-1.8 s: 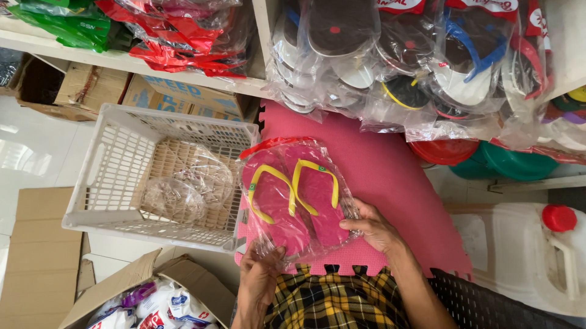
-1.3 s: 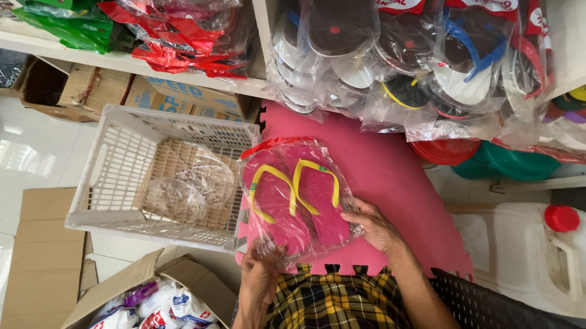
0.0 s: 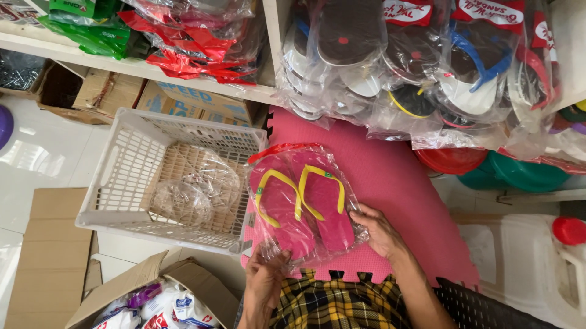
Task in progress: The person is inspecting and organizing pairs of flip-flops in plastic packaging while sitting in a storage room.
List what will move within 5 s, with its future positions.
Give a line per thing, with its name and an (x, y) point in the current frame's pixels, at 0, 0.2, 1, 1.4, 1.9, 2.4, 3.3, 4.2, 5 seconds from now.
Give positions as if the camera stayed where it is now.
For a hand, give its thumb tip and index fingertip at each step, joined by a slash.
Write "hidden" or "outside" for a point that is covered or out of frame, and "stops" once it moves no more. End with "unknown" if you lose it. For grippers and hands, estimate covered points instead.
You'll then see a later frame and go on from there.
bagged pink flip-flops with yellow straps: (302, 206) (302, 205) (289, 203) (291, 203) (288, 217) (288, 222) (318, 231) (337, 195) (313, 218)
left hand: (287, 253)/(280, 236) (286, 253)/(277, 235) (262, 247)/(264, 242) (253, 251)/(255, 245) (235, 257)/(240, 246) (227, 252)/(222, 253) (279, 216)/(281, 208) (266, 203)/(273, 202) (262, 159)/(264, 166)
right hand: (351, 214)/(343, 209) (352, 214)/(346, 212) (337, 226)/(331, 228) (371, 179)/(365, 178) (347, 170)/(342, 170) (358, 185)/(355, 185) (290, 204)/(283, 166) (360, 136)/(358, 138) (347, 154)/(345, 148)

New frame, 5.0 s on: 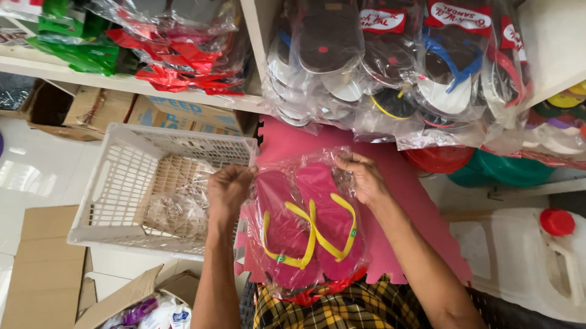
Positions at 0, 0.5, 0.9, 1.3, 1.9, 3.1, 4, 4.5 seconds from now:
bagged pink flip-flops with yellow straps: (307, 226) (308, 228) (310, 235) (308, 237) (310, 234) (313, 233) (315, 238) (315, 239)
left hand: (254, 170)/(256, 177) (270, 193)/(266, 181) (267, 196)/(263, 182) (268, 200)/(268, 186) (260, 203)/(271, 188) (265, 221)/(283, 199) (273, 239)/(271, 236) (272, 232)/(281, 210)
right hand: (337, 160)/(335, 155) (333, 169)/(331, 154) (339, 174)/(337, 174) (349, 165)/(347, 164) (343, 187)/(334, 178) (356, 184)/(356, 175) (357, 191)/(350, 180) (367, 201)/(363, 192)

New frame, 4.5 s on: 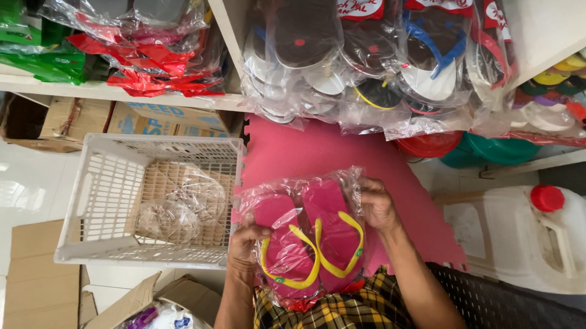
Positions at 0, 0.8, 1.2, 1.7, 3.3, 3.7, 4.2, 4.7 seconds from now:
bagged pink flip-flops with yellow straps: (306, 238) (304, 237) (305, 236) (308, 232) (249, 203) (252, 203) (253, 188) (252, 180)
left hand: (261, 235)/(268, 211) (256, 201)/(263, 199) (258, 201)/(267, 199) (255, 225)/(264, 204) (260, 282)/(244, 250) (257, 254)/(240, 233) (229, 249)/(223, 227) (196, 246)/(209, 228)
right hand: (356, 194)/(350, 185) (350, 183)/(348, 184) (343, 190)/(340, 188) (341, 216)/(338, 194) (290, 215)/(282, 172) (290, 214)/(281, 172) (290, 204)/(287, 160) (289, 212)/(291, 162)

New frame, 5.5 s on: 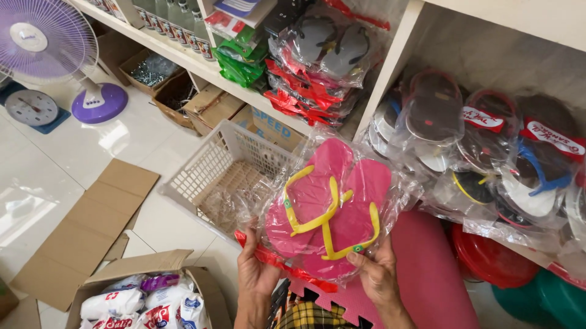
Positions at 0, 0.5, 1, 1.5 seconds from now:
bagged pink flip-flops with yellow straps: (330, 210) (333, 211) (334, 222) (337, 226)
left hand: (247, 229)/(256, 214) (263, 233)/(264, 229) (273, 238)/(275, 232) (254, 228)/(271, 229)
right hand: (351, 254)/(369, 217) (357, 255)/(360, 236) (358, 261)/(360, 238) (360, 264)/(362, 241)

